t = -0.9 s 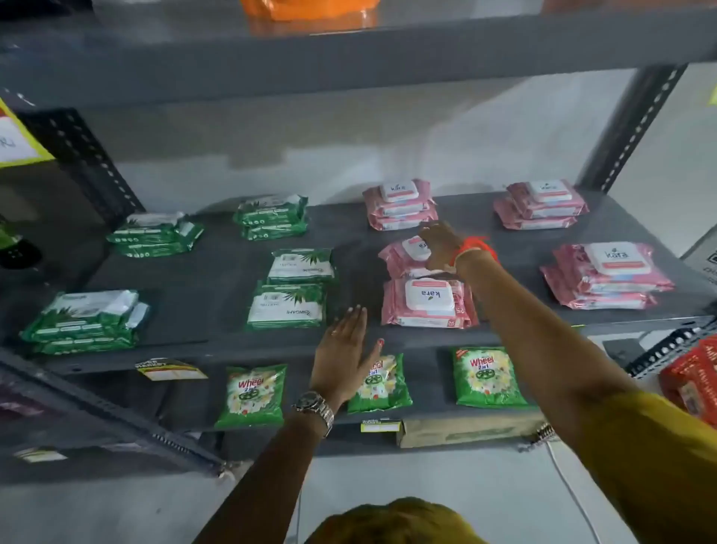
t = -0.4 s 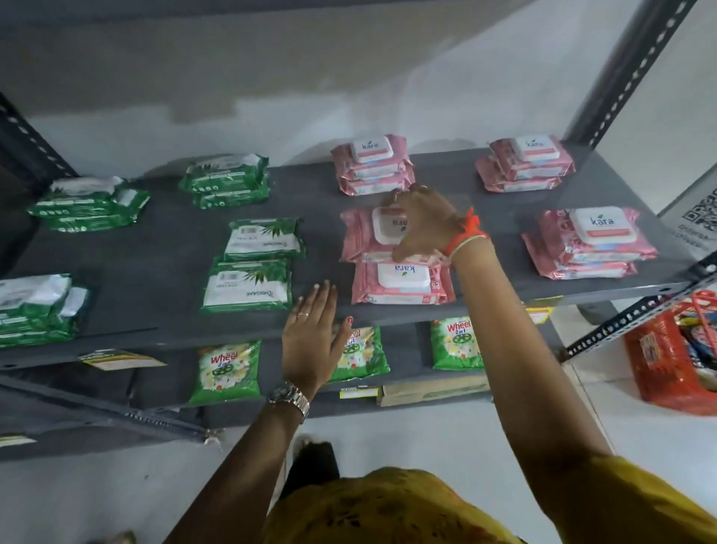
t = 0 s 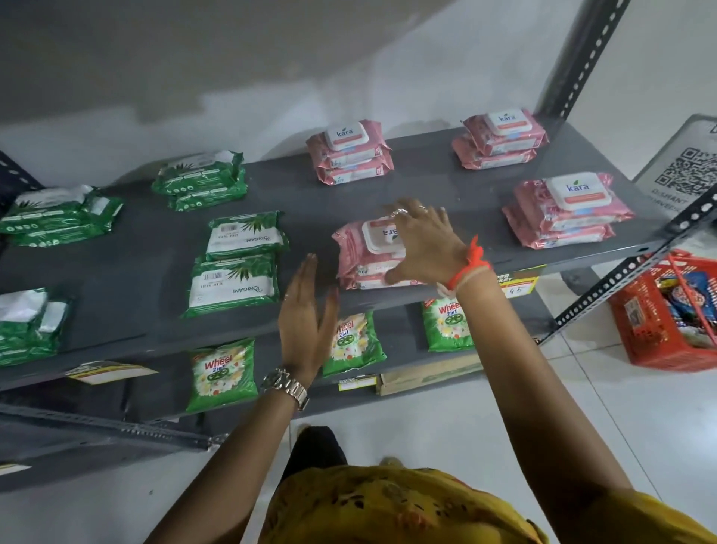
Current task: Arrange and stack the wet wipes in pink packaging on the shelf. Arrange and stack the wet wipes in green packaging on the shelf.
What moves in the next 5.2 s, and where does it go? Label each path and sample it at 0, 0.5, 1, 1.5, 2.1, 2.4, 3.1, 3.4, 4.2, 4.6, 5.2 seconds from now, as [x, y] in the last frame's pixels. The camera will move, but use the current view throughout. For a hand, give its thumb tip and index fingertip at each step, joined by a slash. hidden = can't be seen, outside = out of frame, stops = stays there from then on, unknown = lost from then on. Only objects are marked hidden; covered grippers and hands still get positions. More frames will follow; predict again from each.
pink wet wipes pack: [383, 242] [379, 243] [393, 224] [379, 234] [381, 225] stops
stack of pink wet wipes packs: [381, 276] [370, 280] [397, 264] [384, 271] [385, 262] stops
green wet wipes pack: [245, 234] [245, 234] [245, 234] [245, 234] [245, 234] [245, 234] [184, 235] [197, 274] [210, 263] [194, 262] [181, 262]
stack of green wet wipes packs: [232, 285] [232, 285] [232, 285] [232, 285] [232, 285] [232, 285] [232, 285] [232, 285] [216, 290] [200, 293] [198, 292]
left hand: [335, 286]/[314, 256] [356, 226]/[357, 263] [372, 221]/[325, 243] [343, 235]/[354, 255] [334, 233]/[304, 222] [194, 300]/[171, 275] [158, 334]/[137, 311] [145, 324]/[130, 302] [203, 273]/[210, 292] [153, 241]/[149, 244] [159, 265]/[161, 291]
right hand: [379, 274]/[387, 209] [383, 241]/[387, 257] [430, 181]/[420, 196] [412, 226]/[410, 236] [415, 200]/[431, 189] [271, 229]/[273, 197] [192, 255]/[198, 200] [203, 298]/[212, 241] [245, 240]/[252, 245] [235, 252]/[276, 258] [221, 258]/[238, 263]

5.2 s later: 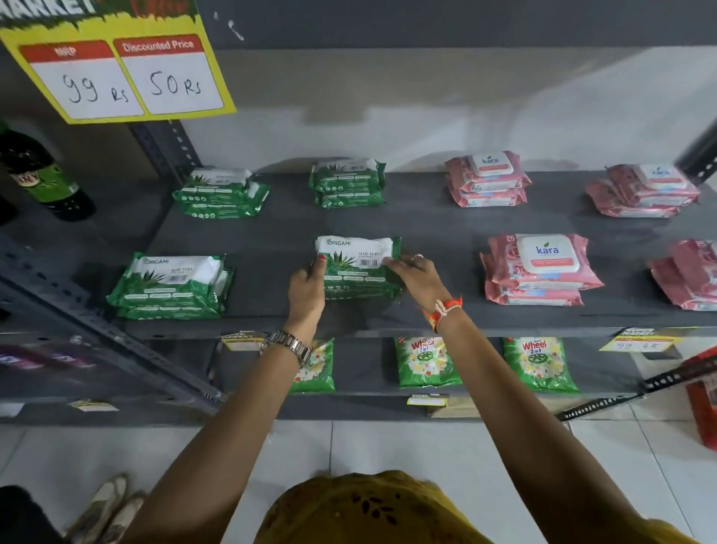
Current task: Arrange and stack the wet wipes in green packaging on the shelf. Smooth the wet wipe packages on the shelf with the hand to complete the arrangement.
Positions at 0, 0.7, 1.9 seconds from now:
green wet wipes pack: [357, 258] [361, 260] [375, 264]
left hand: [323, 256]/[324, 279] [320, 260]/[329, 283] [435, 239]/[393, 192]
right hand: [380, 259]/[383, 266] [388, 257]/[389, 270] [527, 226]/[550, 189]

